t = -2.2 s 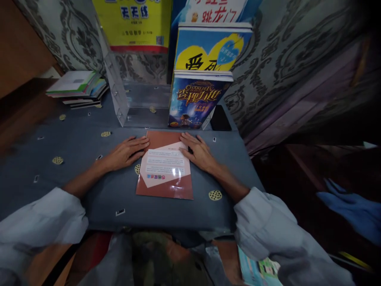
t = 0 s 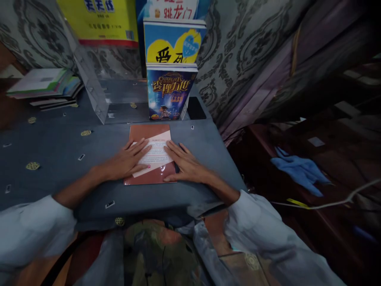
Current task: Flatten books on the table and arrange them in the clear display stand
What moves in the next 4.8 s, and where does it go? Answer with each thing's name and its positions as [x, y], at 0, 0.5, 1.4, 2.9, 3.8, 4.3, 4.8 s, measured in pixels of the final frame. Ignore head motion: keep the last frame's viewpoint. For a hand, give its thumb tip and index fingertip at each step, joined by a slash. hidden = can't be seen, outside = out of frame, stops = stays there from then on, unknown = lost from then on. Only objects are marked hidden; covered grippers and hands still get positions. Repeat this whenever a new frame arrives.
orange-bordered picture puzzle book: [150, 153] [150, 153] [150, 165] [150, 170] [156, 156] [154, 127] [144, 143]
left hand: [146, 167]/[152, 146] [151, 187]/[164, 168] [153, 204]/[166, 181] [144, 151]/[141, 136] [119, 150]/[134, 150] [118, 132]/[135, 129] [123, 136]/[128, 137]
right hand: [164, 182]/[162, 147] [164, 180]/[161, 153] [171, 195]/[162, 177] [171, 208]/[163, 183] [186, 156]/[182, 159] [173, 141]/[170, 142] [161, 147]/[167, 157]

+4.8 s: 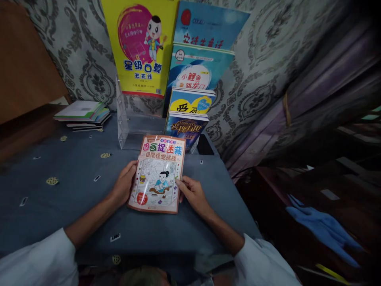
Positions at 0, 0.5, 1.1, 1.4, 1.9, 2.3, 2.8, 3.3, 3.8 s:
orange-bordered picture puzzle book: [158, 172] [158, 182] [158, 186] [157, 184] [158, 184] [159, 180] [159, 179] [148, 179] [143, 175]
left hand: [141, 164]/[143, 165] [141, 171]/[139, 171] [145, 163]/[148, 156] [146, 163]/[148, 156] [161, 172]/[164, 162] [174, 215]/[185, 202] [174, 219]/[186, 216] [165, 220]/[157, 223] [165, 190]/[163, 182]
right hand: [175, 180]/[178, 189] [172, 182]/[179, 192] [151, 171]/[148, 160] [172, 166]/[167, 158] [175, 162]/[167, 155] [175, 161]/[167, 156] [174, 164]/[167, 159] [174, 169]/[170, 167] [174, 173]/[167, 172]

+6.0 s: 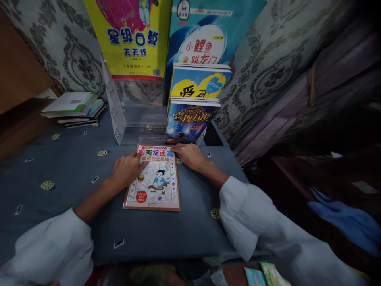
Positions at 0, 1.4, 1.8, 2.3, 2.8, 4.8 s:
left hand: [146, 161]/[140, 158] [142, 159]/[143, 153] [142, 158]/[144, 149] [146, 183]/[147, 167] [149, 192]/[149, 171] [130, 144]/[133, 145]
right hand: [177, 151]/[170, 151] [152, 209]/[151, 185] [152, 207]/[151, 185] [152, 205]/[150, 184] [153, 198]/[151, 182] unknown

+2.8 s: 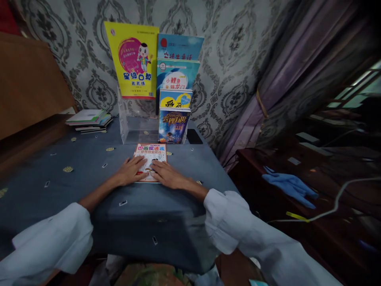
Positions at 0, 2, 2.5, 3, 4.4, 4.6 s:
orange-bordered picture puzzle book: [149, 162] [147, 159] [140, 146] [139, 147] [135, 100] [140, 133]
left hand: [147, 173]/[147, 160] [134, 136]/[136, 138] [125, 118]/[131, 123] [121, 123]/[126, 123] [128, 107]/[119, 84] [133, 139]/[128, 124]

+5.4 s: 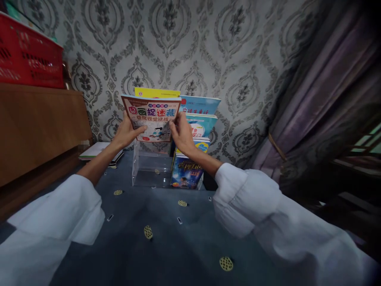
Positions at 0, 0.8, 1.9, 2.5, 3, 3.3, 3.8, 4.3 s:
orange-bordered picture puzzle book: [152, 120] [153, 132] [154, 133] [154, 134] [155, 135] [154, 134] [155, 134] hidden
left hand: [146, 127]/[136, 110] [142, 131]/[137, 124] [137, 128]/[135, 131] [138, 130]/[136, 134] [142, 134]/[140, 135] stops
right hand: [168, 120]/[170, 119] [168, 126]/[167, 112] [165, 201]/[157, 196] [166, 205]/[159, 203] stops

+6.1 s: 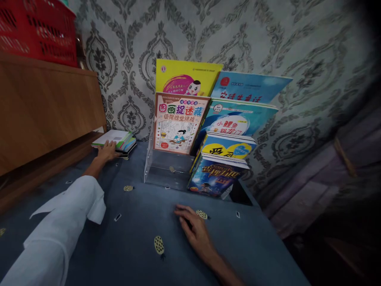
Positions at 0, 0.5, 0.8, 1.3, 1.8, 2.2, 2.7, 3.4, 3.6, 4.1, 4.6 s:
thin white booklet: [111, 138] [111, 140] [111, 141] [111, 183] [111, 198] [121, 211] [171, 230] [190, 251] [193, 253] [192, 245] [193, 241]
left hand: [120, 152]/[117, 142] [111, 150]/[116, 143] [110, 152]/[116, 149] [123, 187]/[121, 188] [113, 180]/[113, 173] [120, 190]/[116, 185] [153, 212]/[151, 203] [166, 221]/[164, 214] [166, 220]/[165, 213] [169, 224]/[172, 215] [177, 228]/[177, 211]
right hand: [180, 217]/[172, 213] [180, 217]/[171, 213] [180, 216]/[171, 215] [179, 217]/[171, 215] [178, 218]/[170, 215] [179, 217]/[171, 212] [179, 226]/[169, 219] [184, 240]/[179, 221] [206, 250]/[199, 228] [206, 235]/[197, 218] [204, 231]/[196, 215]

